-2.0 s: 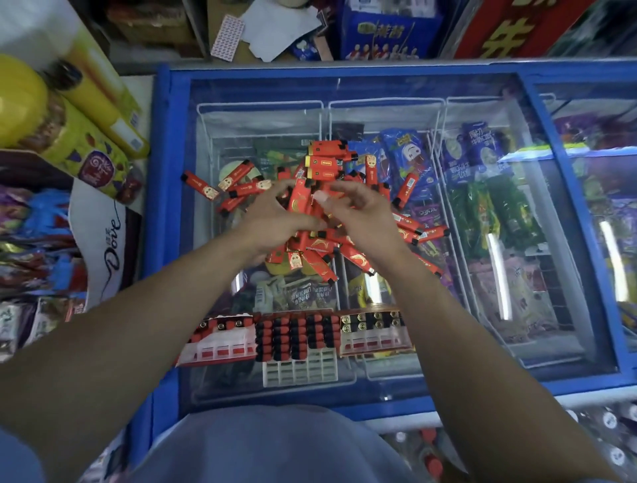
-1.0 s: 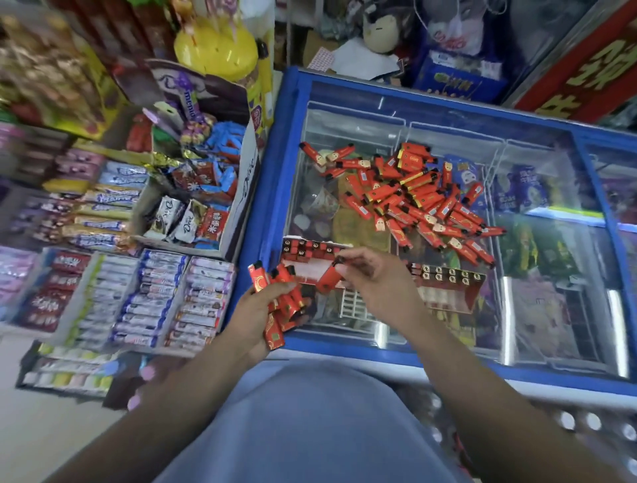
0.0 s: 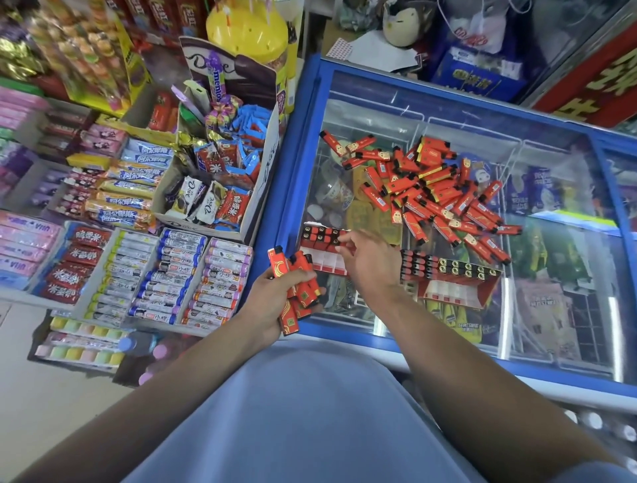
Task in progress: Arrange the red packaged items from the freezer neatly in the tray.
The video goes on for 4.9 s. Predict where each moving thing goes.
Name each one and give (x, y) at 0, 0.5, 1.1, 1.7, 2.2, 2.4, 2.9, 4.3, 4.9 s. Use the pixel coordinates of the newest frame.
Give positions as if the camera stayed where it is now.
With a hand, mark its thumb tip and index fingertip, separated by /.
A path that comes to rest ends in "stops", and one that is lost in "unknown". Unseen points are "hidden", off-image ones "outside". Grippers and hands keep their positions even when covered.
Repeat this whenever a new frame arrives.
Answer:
first bunch of red lighters: (294, 289) (323, 297) (315, 288) (321, 288) (318, 292) (317, 290) (313, 289) (365, 290) (386, 291)
red lighter: hidden (342, 281) (358, 243) hidden hidden hidden hidden hidden hidden
red lighter: hidden hidden hidden (336, 271) (371, 265) (370, 262) (372, 255) hidden hidden
red lighter: hidden hidden hidden hidden hidden hidden hidden (466, 299) (497, 286)
left hand: (317, 275)/(311, 272) (350, 295)/(342, 277) (338, 283)/(335, 274) (346, 284)/(339, 273) (343, 287)/(335, 275) (342, 285)/(335, 273) (338, 282)/(329, 272) (398, 278)/(391, 268) (408, 282)/(408, 276)
right hand: (340, 244)/(340, 237) (336, 274)/(339, 263) (359, 246)/(358, 238) (345, 251)/(345, 251) (380, 255)/(384, 252) (378, 252)/(377, 250) (367, 250)/(369, 242) (480, 291)/(487, 289) (495, 278)/(499, 282)

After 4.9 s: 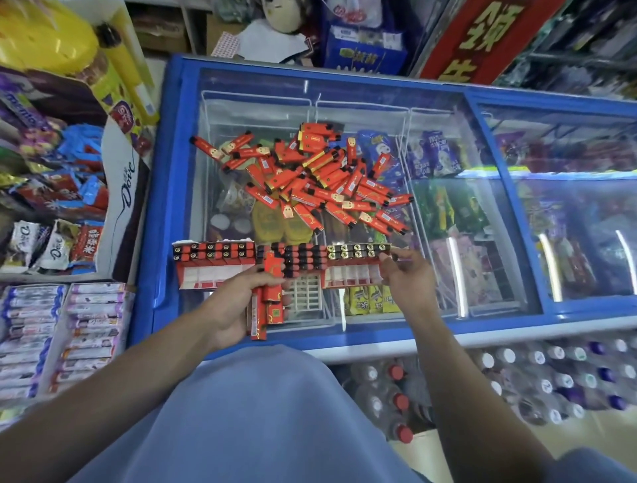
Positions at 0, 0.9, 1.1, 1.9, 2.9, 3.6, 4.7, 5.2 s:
first bunch of red lighters: (267, 297) (259, 308) (249, 306) (252, 299) (247, 308) (236, 302) (251, 301) (245, 308)
red lighter: hidden (287, 280) (309, 272) (342, 262) hidden hidden hidden hidden
red lighter: hidden hidden hidden hidden (267, 299) (329, 289) (347, 263) hidden
red lighter: hidden hidden hidden hidden hidden hidden (268, 291) (281, 301)
left hand: (285, 282)/(291, 274) (292, 294)/(287, 273) (269, 281)/(270, 278) (273, 275)/(270, 272) (271, 278)/(271, 263) (247, 286)/(259, 281) (269, 287)/(279, 281) (273, 289)/(273, 282)
right hand: (383, 253)/(390, 255) (279, 269)/(291, 278) (311, 265)/(316, 264) (340, 264)/(340, 255) (259, 291)/(269, 272) (328, 281)/(332, 279) (345, 257)/(353, 268) (287, 277)/(293, 277)

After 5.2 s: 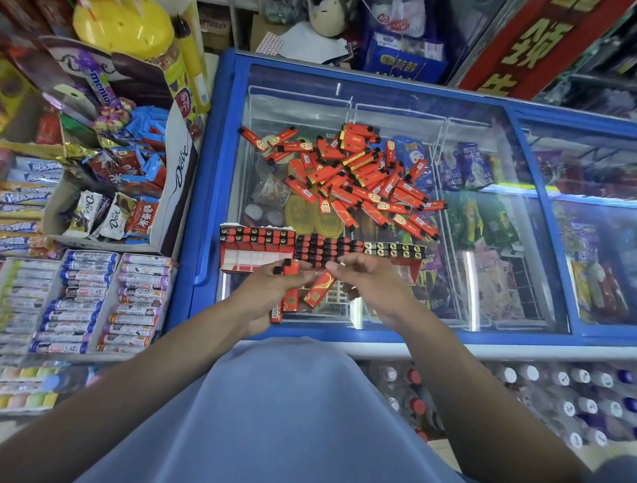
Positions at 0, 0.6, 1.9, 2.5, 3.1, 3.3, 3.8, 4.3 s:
first bunch of red lighters: (286, 292) (295, 285) (291, 309) hidden hidden hidden hidden hidden
red lighter: (320, 288) (403, 266) hidden hidden hidden hidden hidden hidden
red lighter: hidden hidden (328, 276) (424, 273) (416, 263) hidden hidden hidden
red lighter: hidden hidden hidden (301, 293) (311, 299) (321, 307) (422, 282) (424, 269)
left hand: (315, 276)/(313, 269) (310, 275)/(313, 264) (326, 278)/(330, 270) (304, 283)/(308, 279) (320, 293)/(322, 286) (329, 310)/(330, 285) (376, 314)/(387, 268) (380, 324)/(386, 263)
right hand: (329, 266)/(333, 266) (403, 262)/(403, 265) (336, 266)/(335, 264) (419, 268)/(422, 267) (413, 255)/(420, 263) (347, 288)/(348, 280) (428, 274)/(432, 268) (423, 266)/(426, 254)

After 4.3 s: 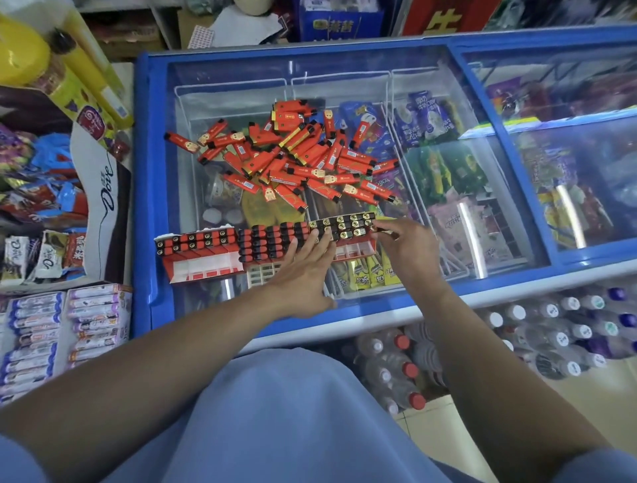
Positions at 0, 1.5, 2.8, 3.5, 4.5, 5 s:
second bunch of red lighters: hidden hidden (289, 135) (227, 193) (167, 268) (187, 276)
red lighter: hidden hidden hidden (265, 177) (237, 259) (237, 272)
left hand: (339, 302)/(334, 238) (334, 178)/(310, 115) (304, 152)/(285, 120) (250, 192)/(248, 186) (179, 261)/(191, 251) (200, 275)/(213, 262)
right hand: (374, 233)/(375, 220) (348, 153)/(354, 129) (337, 147)/(345, 144) (242, 175)/(244, 188) (237, 267)/(245, 256) (237, 268)/(241, 254)

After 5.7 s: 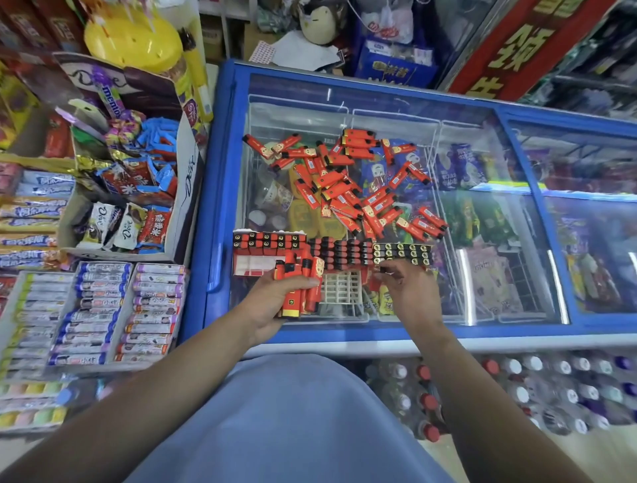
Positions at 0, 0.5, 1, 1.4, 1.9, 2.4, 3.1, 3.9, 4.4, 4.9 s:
second bunch of red lighters: (299, 283) (304, 275) (305, 277) (305, 279) (293, 278) (293, 278) (293, 278) (305, 284) (286, 283) (288, 284)
red lighter: hidden hidden hidden (336, 277) (369, 274) (361, 270) (360, 265) hidden hidden hidden
red lighter: hidden hidden hidden hidden hidden hidden hidden (320, 281) (368, 282) (373, 270)
left hand: (319, 286)/(315, 275) (323, 273)/(313, 263) (334, 275)/(312, 260) (342, 284)/(317, 264) (323, 279)/(310, 267) (322, 279)/(311, 269) (319, 279)/(310, 268) (328, 293)/(329, 271) (308, 284)/(303, 278) (313, 285)/(308, 276)
right hand: (378, 272)/(382, 264) (379, 270)/(380, 264) (376, 268)/(378, 259) (336, 269)/(338, 278) (360, 275)/(368, 278) (354, 270)/(357, 265) (354, 267)/(358, 262) (320, 268)/(326, 260) (376, 267)/(383, 263) (366, 271)/(370, 263)

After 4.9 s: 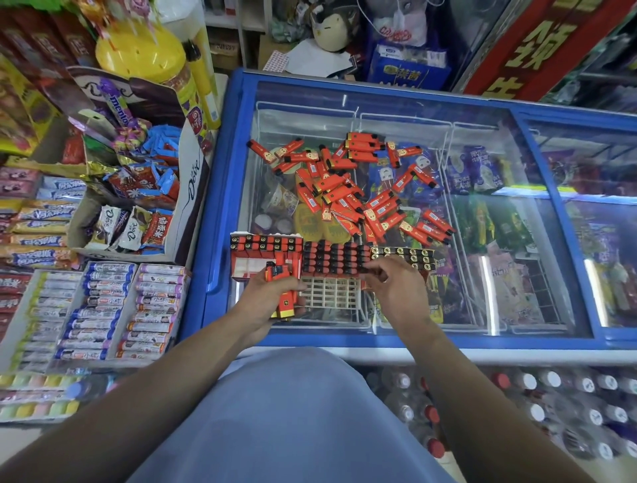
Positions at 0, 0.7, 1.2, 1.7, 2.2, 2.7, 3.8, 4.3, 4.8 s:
second bunch of red lighters: (282, 287) (282, 293) (289, 311) (263, 298) (262, 295) (275, 293) (203, 292) (203, 294) (239, 296)
red lighter: hidden hidden (304, 295) (322, 278) (311, 271) hidden hidden hidden hidden
red lighter: hidden hidden hidden hidden hidden (285, 285) (245, 258) (236, 259) hidden
left hand: (306, 288)/(302, 279) (302, 298)/(306, 281) (313, 318)/(311, 297) (288, 284)/(283, 282) (285, 279)/(282, 276) (296, 260)/(290, 268) (223, 276)/(212, 280) (219, 278)/(216, 278) (266, 287)/(269, 282)
right hand: (362, 275)/(367, 267) (366, 276)/(366, 266) (302, 291)/(305, 290) (325, 283)/(326, 272) (320, 281)/(316, 268) (271, 304)/(280, 265) (250, 261)/(251, 250) (250, 264)/(238, 250) (254, 302)/(259, 274)

